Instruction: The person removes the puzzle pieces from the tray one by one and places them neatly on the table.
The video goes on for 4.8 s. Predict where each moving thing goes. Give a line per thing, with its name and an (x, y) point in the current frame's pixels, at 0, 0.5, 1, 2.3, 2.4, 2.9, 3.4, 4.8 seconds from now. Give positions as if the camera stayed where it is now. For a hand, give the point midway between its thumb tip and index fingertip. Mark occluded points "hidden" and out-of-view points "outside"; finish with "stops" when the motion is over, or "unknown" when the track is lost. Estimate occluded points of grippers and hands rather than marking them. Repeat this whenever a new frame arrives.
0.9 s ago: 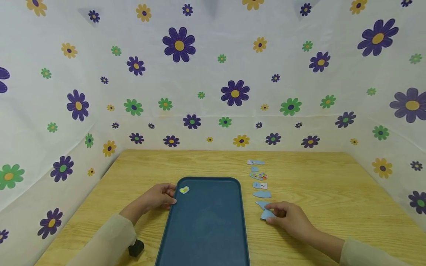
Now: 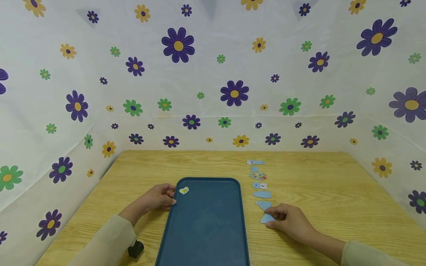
right hand: (265, 215) (264, 217) (264, 217) (254, 202) (250, 199) (229, 190) (209, 185) (182, 188)

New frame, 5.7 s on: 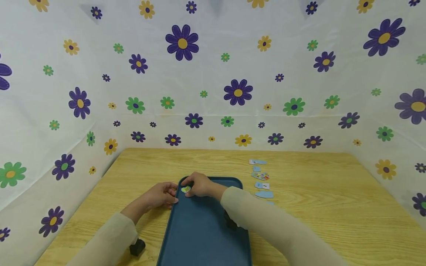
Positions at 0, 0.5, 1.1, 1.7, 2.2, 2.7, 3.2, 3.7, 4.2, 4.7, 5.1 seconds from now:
yellow-green puzzle piece: (186, 189) (185, 190) (185, 190) (191, 185) (199, 186) (215, 190) (237, 197) (256, 209) (272, 223) (275, 232) (274, 234)
right hand: (186, 189) (185, 189) (185, 189) (190, 185) (197, 185) (213, 188) (234, 197) (252, 206) (268, 221) (271, 228) (269, 230)

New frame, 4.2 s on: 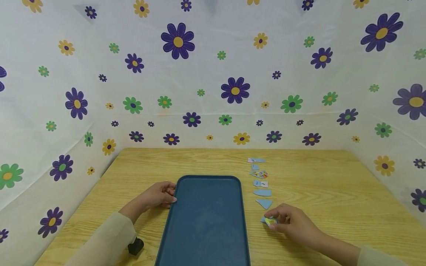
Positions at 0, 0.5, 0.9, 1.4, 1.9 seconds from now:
yellow-green puzzle piece: (270, 221) (273, 230) stops
right hand: (266, 219) (269, 226) (267, 228) stops

